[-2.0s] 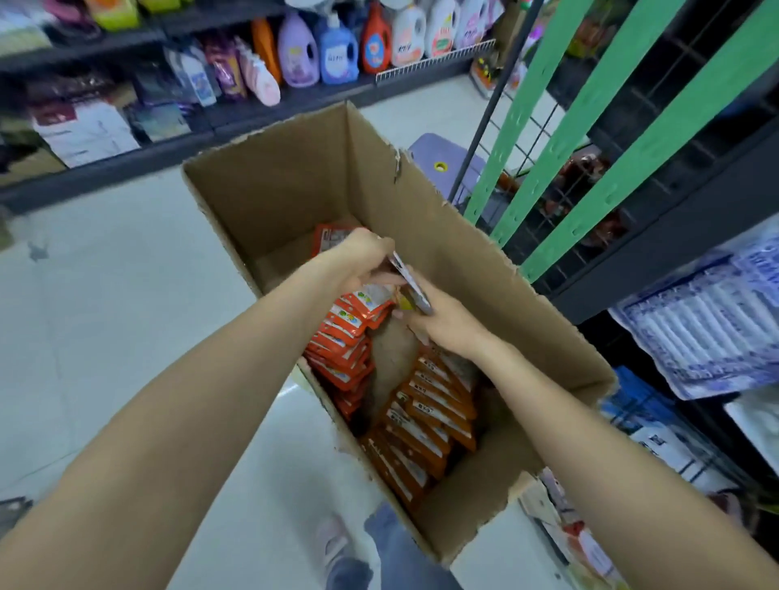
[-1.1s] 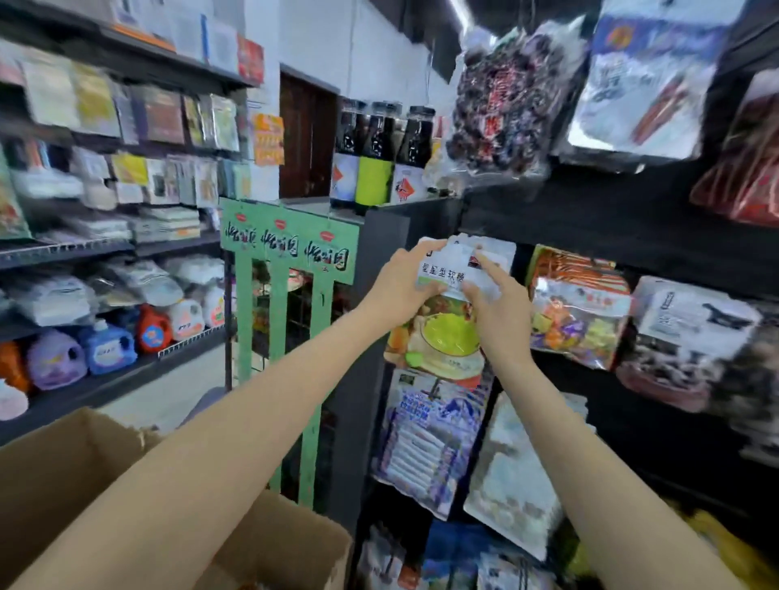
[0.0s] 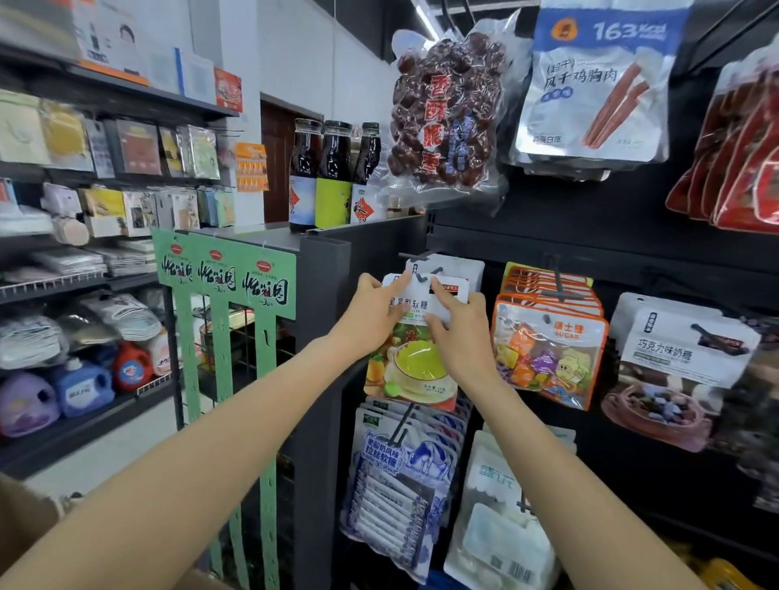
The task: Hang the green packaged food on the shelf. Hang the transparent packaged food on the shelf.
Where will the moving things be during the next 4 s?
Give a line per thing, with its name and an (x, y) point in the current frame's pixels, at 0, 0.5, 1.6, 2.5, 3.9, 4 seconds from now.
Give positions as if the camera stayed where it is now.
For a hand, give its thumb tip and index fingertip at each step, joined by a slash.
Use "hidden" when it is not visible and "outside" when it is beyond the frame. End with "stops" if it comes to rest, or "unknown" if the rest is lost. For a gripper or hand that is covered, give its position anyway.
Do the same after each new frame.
green and white candy pouch: (417, 341) (435, 307) hidden hidden (392, 334) (392, 334)
red-edged clear packet of colorful candy: (363, 255) hidden hidden hidden (149, 465) (235, 427)
left hand: (405, 300)/(405, 263) (407, 300)/(414, 274) outside outside (200, 385)/(201, 384) (266, 358)/(271, 355)
right hand: (429, 311)/(436, 271) (441, 322)/(448, 270) outside outside (216, 400)/(213, 403) (289, 366)/(288, 368)

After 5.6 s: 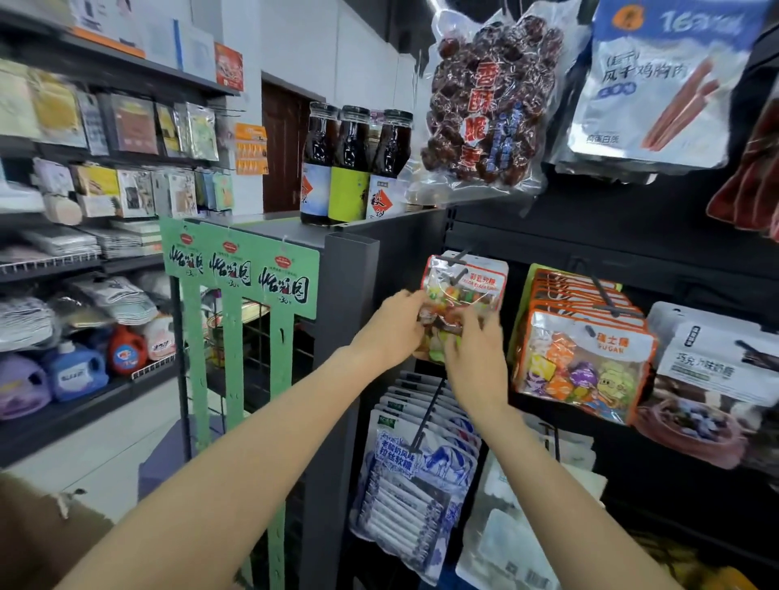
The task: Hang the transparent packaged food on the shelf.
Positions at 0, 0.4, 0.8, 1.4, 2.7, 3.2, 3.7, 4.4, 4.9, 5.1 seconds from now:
orange-edged clear packet of stone candy: hidden hidden hidden outside outside (303, 447) (584, 411) (682, 397) (657, 352) (666, 351)
left hand: (419, 319)/(432, 301) (248, 475)/(258, 477) unknown
right hand: (452, 334)/(455, 312) (283, 495)/(274, 500) outside outside outside (275, 425)/(270, 453) (717, 411)/(702, 406) outside (726, 391)/(751, 340) (733, 393)/(740, 357)

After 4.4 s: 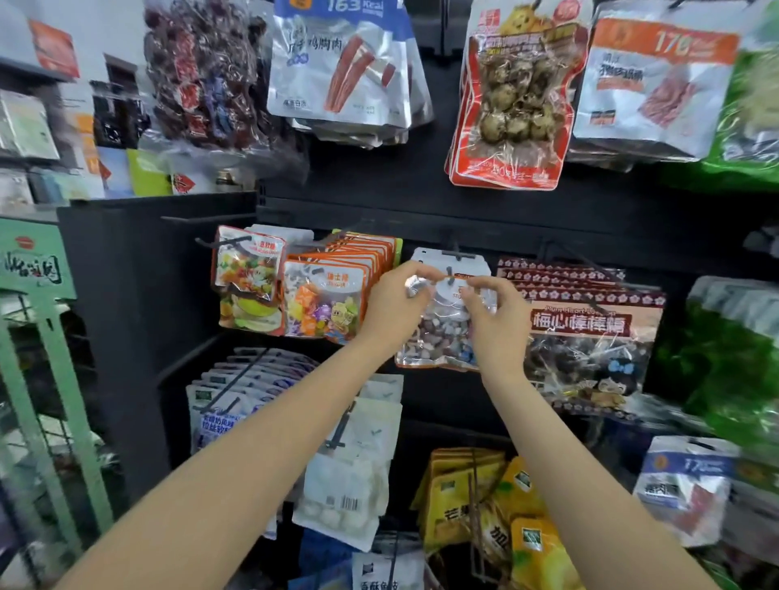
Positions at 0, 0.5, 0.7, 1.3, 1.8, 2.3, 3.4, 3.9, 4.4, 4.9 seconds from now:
orange-edged clear packet of stone candy: (446, 324) (443, 293) (445, 290) (454, 281) (454, 281) (454, 281) (454, 281) (454, 281) hidden hidden
orange-edged clear packet of stone candy: outside outside outside outside outside outside (25, 465) (397, 342) (449, 313) (444, 311)
left hand: (431, 283)/(442, 272) (427, 305)/(439, 260) (421, 297)/(433, 264) (177, 382)/(182, 394) outside outside outside (377, 290)/(372, 284) (446, 261)/(445, 260) (440, 269)/(439, 267)
right hand: (469, 286)/(467, 278) (449, 308)/(465, 266) (446, 308)/(453, 279) (216, 395)/(204, 397) outside outside (25, 419)/(1, 422) (415, 299)/(413, 306) (477, 268)/(478, 273) (474, 278)/(469, 273)

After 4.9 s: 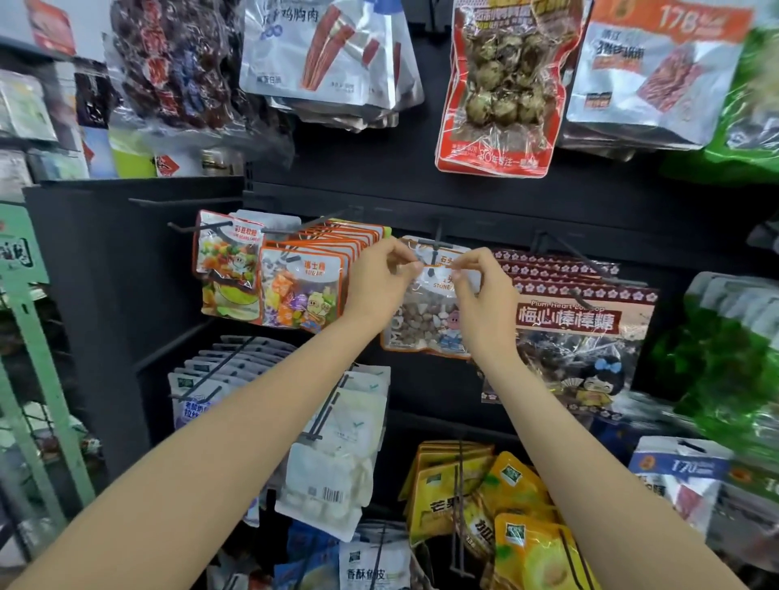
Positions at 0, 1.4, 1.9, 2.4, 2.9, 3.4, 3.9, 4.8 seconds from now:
orange-edged clear packet of stone candy: (430, 304) (445, 279) (445, 279) (445, 279) (445, 279) (445, 279) (445, 279) hidden
orange-edged clear packet of stone candy: outside outside outside outside outside outside (350, 370) (429, 307)
left hand: (421, 260)/(420, 258) (183, 398)/(188, 399) outside outside outside outside (331, 319)/(323, 323) (406, 264)/(413, 243)
right hand: (456, 270)/(451, 265) (229, 406)/(224, 404) outside outside outside outside (333, 316)/(329, 327) (456, 273)/(452, 260)

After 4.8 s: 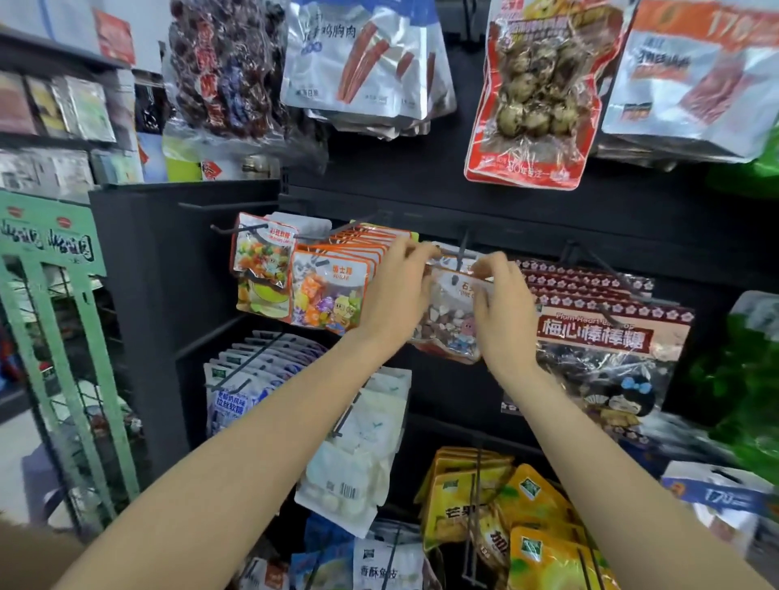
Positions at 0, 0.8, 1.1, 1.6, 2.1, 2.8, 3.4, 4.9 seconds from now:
orange-edged clear packet of stone candy: (452, 314) (451, 296) (463, 290) (463, 290) hidden hidden hidden hidden
orange-edged clear packet of stone candy: outside outside outside outside outside outside outside (447, 318)
left hand: (429, 272)/(437, 251) (414, 281)/(435, 229) (371, 291)/(381, 282) outside outside outside outside (449, 269)/(455, 270)
right hand: (479, 283)/(475, 269) (485, 296)/(478, 252) (421, 325)/(417, 325) (15, 491)/(21, 492) outside outside outside (477, 272)/(475, 288)

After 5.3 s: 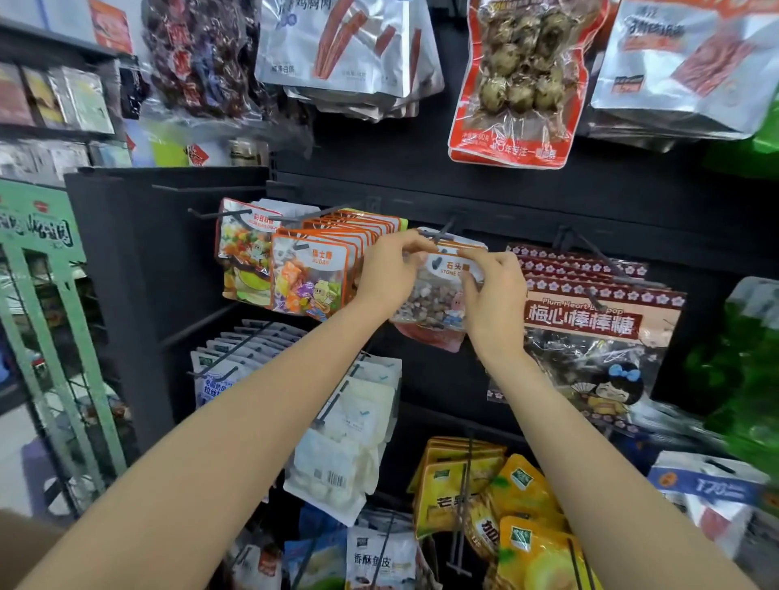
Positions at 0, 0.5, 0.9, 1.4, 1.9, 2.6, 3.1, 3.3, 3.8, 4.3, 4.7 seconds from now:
orange-edged clear packet of stone candy: (438, 290) (439, 289) (446, 273) (446, 273) (446, 273) (446, 273) (446, 273) (446, 273) (446, 273) hidden hidden
orange-edged clear packet of stone candy: outside outside outside outside outside outside outside (73, 438) (376, 330) (433, 302) (433, 308)
left hand: (421, 247)/(434, 245) (425, 259)/(437, 231) (335, 329)/(351, 311) outside outside outside outside outside (347, 273)/(354, 269) (427, 241)/(427, 242) (433, 250)/(435, 249)
right hand: (468, 270)/(464, 245) (460, 292)/(469, 243) (360, 336)/(359, 330) outside outside outside outside outside (367, 275)/(373, 284) (447, 251)/(443, 253) (456, 256)/(449, 254)

